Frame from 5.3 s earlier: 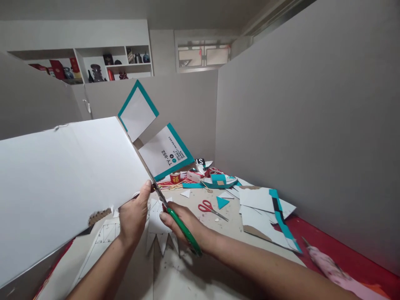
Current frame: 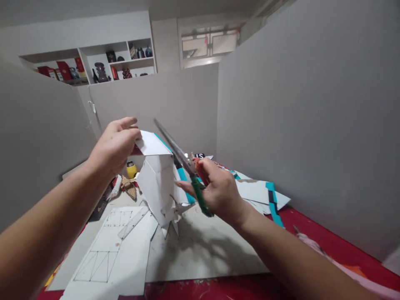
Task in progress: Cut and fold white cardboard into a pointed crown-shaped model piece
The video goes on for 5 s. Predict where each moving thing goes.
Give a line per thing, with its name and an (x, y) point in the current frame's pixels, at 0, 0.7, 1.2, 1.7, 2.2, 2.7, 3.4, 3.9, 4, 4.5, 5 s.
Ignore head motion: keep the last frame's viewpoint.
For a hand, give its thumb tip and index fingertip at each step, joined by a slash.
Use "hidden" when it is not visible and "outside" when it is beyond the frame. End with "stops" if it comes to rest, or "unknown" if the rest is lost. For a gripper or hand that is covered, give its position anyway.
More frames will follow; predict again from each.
white cardboard sheet: (150, 187) (134, 251) (127, 261) (130, 256) (136, 251) (140, 247) (132, 237) (135, 237) stops
large scissors with green and orange handles: (191, 175) (176, 185) (167, 205) (161, 239) (184, 202) (192, 184) (180, 200) (180, 207) (180, 209) (169, 207) (169, 209)
right hand: (178, 182)/(193, 174) (171, 201)/(174, 199) (160, 221)/(170, 211) (163, 248)/(161, 227) (176, 202)/(177, 195) (181, 183)/(191, 183) (177, 207)/(185, 209) unknown

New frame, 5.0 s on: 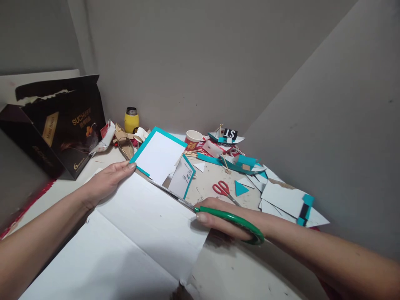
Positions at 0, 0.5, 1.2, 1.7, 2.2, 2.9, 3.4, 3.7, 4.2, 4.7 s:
white cardboard sheet: (131, 248) (133, 247) (139, 246) (138, 247) (137, 248) (138, 248) (137, 249) (138, 248) (128, 233) (160, 219)
large scissors with green and orange handles: (198, 210) (199, 210) (192, 202) (188, 200) (184, 198) (177, 196) (177, 197) (176, 192) (206, 174) (233, 174)
left hand: (141, 167)/(147, 170) (141, 179)/(150, 164) (141, 177)/(150, 159) (143, 177)/(151, 161) (145, 180)/(150, 160) (146, 180)/(151, 156) (146, 182)/(150, 155) (146, 181)/(150, 159) (131, 169)/(133, 166) (140, 175)/(146, 172)
right hand: (196, 220)/(217, 236) (197, 220)/(218, 236) (191, 203)/(211, 232) (188, 203)/(203, 226) unknown

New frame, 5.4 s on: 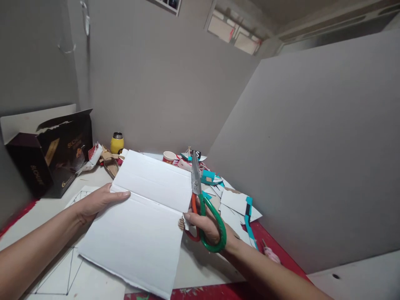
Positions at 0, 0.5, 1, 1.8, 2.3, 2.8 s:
white cardboard sheet: (143, 221) (139, 203) (129, 183) (152, 200) (141, 161) (134, 130)
large scissors with green and orange handles: (198, 186) (203, 189) (202, 202) (206, 186) (196, 172) (203, 187)
left hand: (133, 194)/(138, 190) (130, 188)/(134, 181) (120, 176)/(122, 169) (125, 177)/(132, 176) (152, 201)/(156, 186) (125, 181)/(126, 198)

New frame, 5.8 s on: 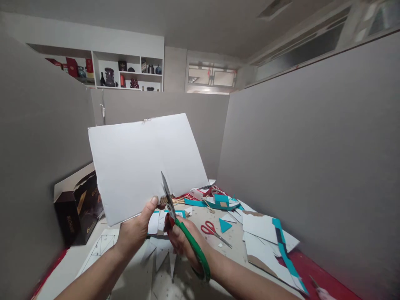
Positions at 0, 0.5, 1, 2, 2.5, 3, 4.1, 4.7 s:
white cardboard sheet: (147, 167) (161, 160) (154, 171) (163, 187) (168, 189) (172, 191) (176, 214) (167, 207)
large scissors with green and orange handles: (175, 219) (184, 213) (189, 218) (199, 228) (199, 220) (202, 217) (210, 240) (214, 239)
left hand: (154, 197)/(158, 204) (147, 219)/(157, 202) (137, 187)/(138, 179) (152, 197)/(152, 190) (160, 197)/(158, 188) (161, 198)/(160, 189) (165, 206)/(167, 198) (155, 201)/(158, 197)
right hand: (171, 229)/(170, 243) (179, 221)/(178, 238) unknown

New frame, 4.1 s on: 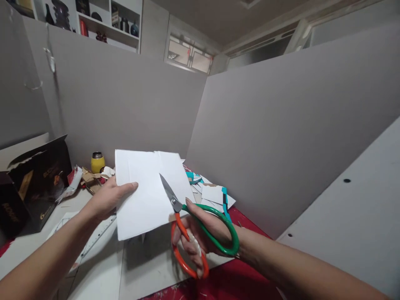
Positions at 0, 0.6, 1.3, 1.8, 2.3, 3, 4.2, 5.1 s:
white cardboard sheet: (149, 190) (140, 184) (156, 189) (154, 189) (159, 198) (144, 199) (162, 197) hidden
large scissors with green and orange handles: (179, 208) (183, 207) (183, 198) (182, 195) (178, 193) (174, 191) (192, 193) (190, 215)
left hand: (138, 183)/(140, 176) (127, 178)/(130, 175) (146, 186)/(144, 177) (146, 186)/(145, 176) (152, 192)/(150, 180) (142, 192)/(146, 187) (159, 181)/(158, 181) unknown
right hand: (183, 201)/(177, 248) (190, 199)/(179, 242) (184, 187)/(182, 224) (181, 190)/(184, 227) unknown

